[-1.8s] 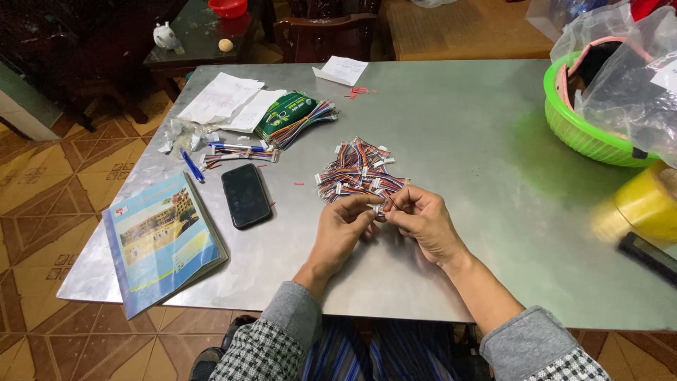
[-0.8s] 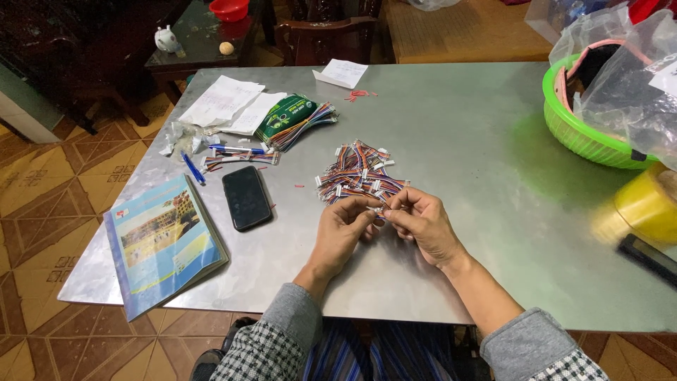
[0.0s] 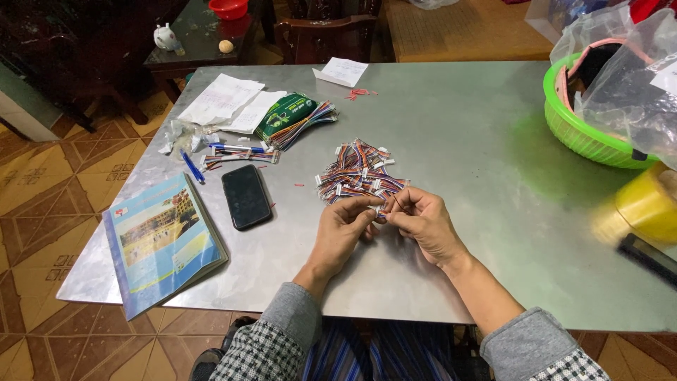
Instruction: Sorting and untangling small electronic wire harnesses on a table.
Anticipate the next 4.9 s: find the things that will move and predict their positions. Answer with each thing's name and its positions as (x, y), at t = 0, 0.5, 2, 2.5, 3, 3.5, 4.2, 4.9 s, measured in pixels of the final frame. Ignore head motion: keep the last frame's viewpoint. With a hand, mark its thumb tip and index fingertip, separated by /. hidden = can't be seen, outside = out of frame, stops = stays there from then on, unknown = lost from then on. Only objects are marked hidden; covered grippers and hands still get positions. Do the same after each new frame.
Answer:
multicolored wire harness with white connectors: (385, 210) (385, 209) (383, 210) (441, 194) (456, 200) stops
multicolored wire harness with white connectors: hidden hidden hidden (396, 211) (395, 208) (393, 204) (384, 210) (381, 216)
left hand: (375, 212)/(381, 199) (375, 211)/(381, 199) (374, 212)/(382, 199) (345, 193)/(339, 184) (370, 226)/(364, 201) (366, 200)/(363, 198) (360, 209)/(366, 198) (377, 216)/(377, 219)
right hand: (383, 217)/(392, 215) (384, 219)/(391, 217) (380, 217)/(388, 213) (426, 190)/(432, 184) (399, 210)/(398, 212) (394, 206)/(394, 211) (387, 214)/(389, 208) (380, 214)/(384, 213)

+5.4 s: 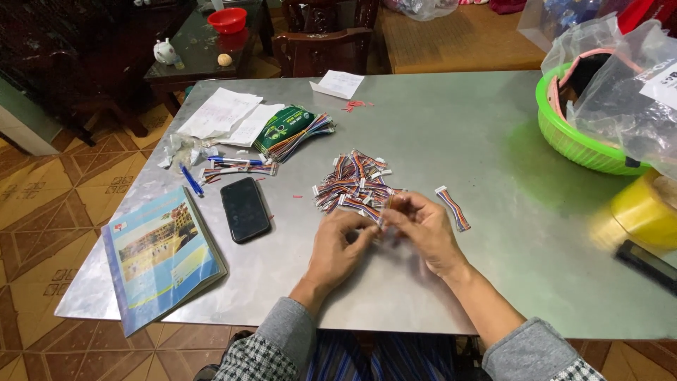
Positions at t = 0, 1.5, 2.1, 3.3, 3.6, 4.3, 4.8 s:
multicolored wire harness with white connectors: (388, 212) (388, 209) (384, 215) (381, 215) (382, 215) (382, 217) (377, 220)
left hand: (377, 229)/(377, 229) (361, 212)/(367, 204) (365, 215)/(370, 205) (368, 227)/(372, 208) stops
right hand: (377, 211)/(381, 208) (377, 215)/(378, 210) (374, 224)/(375, 218) (376, 225)/(379, 220) (374, 227)/(379, 222) stops

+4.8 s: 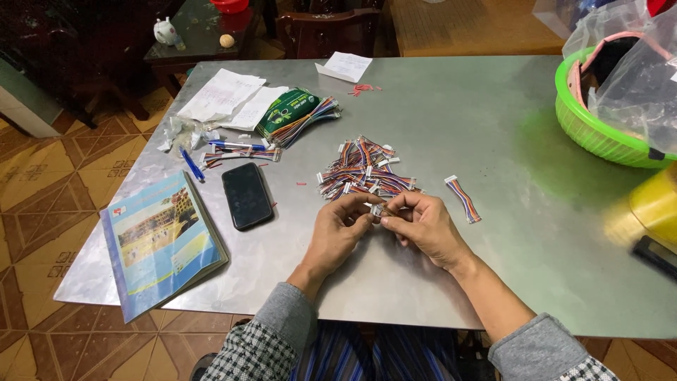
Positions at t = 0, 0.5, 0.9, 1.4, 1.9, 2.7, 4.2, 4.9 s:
multicolored wire harness with white connectors: (384, 211) (385, 209) (383, 207) (389, 209) (387, 210) (385, 209) (385, 210) (383, 190)
left hand: (372, 217)/(380, 199) (374, 217)/(381, 202) (378, 208)/(380, 203) (379, 216)/(383, 201) (377, 219)/(381, 198) (380, 211)/(381, 206) (382, 211)/(383, 206) (374, 198)/(379, 182)
right hand: (380, 221)/(385, 216) (388, 214)/(387, 213) (387, 216)/(386, 213) (387, 219)/(393, 214) (386, 222)/(394, 219) (385, 219)/(389, 215) (385, 217)/(390, 215) (383, 194)/(387, 193)

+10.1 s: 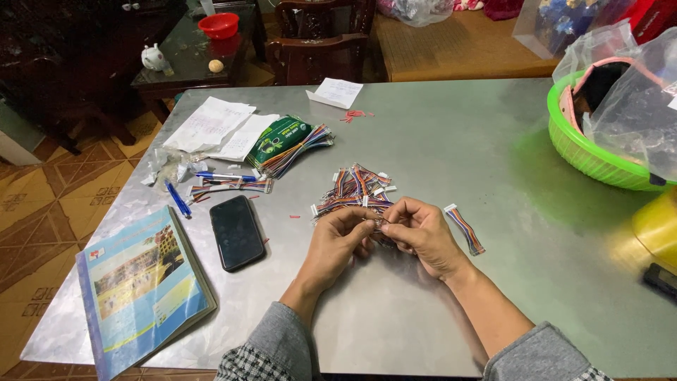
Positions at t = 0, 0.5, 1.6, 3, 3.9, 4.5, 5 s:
multicolored wire harness with white connectors: (382, 222) (380, 224) (380, 225) (382, 218) (454, 214) (459, 220) (459, 220)
multicolored wire harness with white connectors: hidden hidden hidden hidden hidden (373, 213) (403, 197)
left hand: (372, 224)/(377, 216) (371, 225)/(378, 213) (372, 227)/(379, 214) (370, 219)/(374, 203) (346, 217)/(348, 205) (360, 217)/(365, 211) (375, 225)/(377, 220)
right hand: (382, 229)/(390, 225) (381, 233)/(390, 230) (381, 233)/(389, 231) (386, 223)/(391, 221) (405, 211)/(402, 211) (390, 238)/(385, 226) (396, 209)/(396, 202)

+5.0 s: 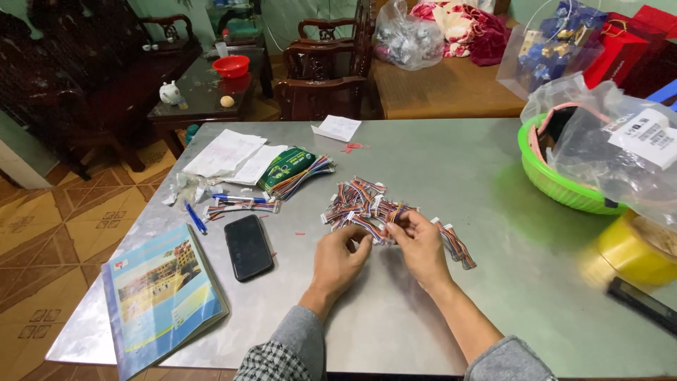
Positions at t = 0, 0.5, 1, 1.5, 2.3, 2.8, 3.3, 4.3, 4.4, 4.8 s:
multicolored wire harness with white connectors: (396, 216) (384, 225) (379, 227) (379, 230) (402, 221) (395, 220) (381, 227) stops
left hand: (371, 239)/(373, 235) (374, 242)/(374, 241) (369, 233)/(368, 233) (368, 232)/(371, 236) (370, 247)/(370, 240) (371, 237)/(368, 239) (367, 234)/(367, 228) (360, 226)/(362, 215) stops
right hand: (390, 226)/(390, 220) (371, 234)/(376, 232) (387, 214)/(384, 227) (377, 225)/(377, 229) (392, 221)/(393, 222) (390, 226)/(390, 225) (375, 232)/(377, 230) (374, 235)/(377, 234) stops

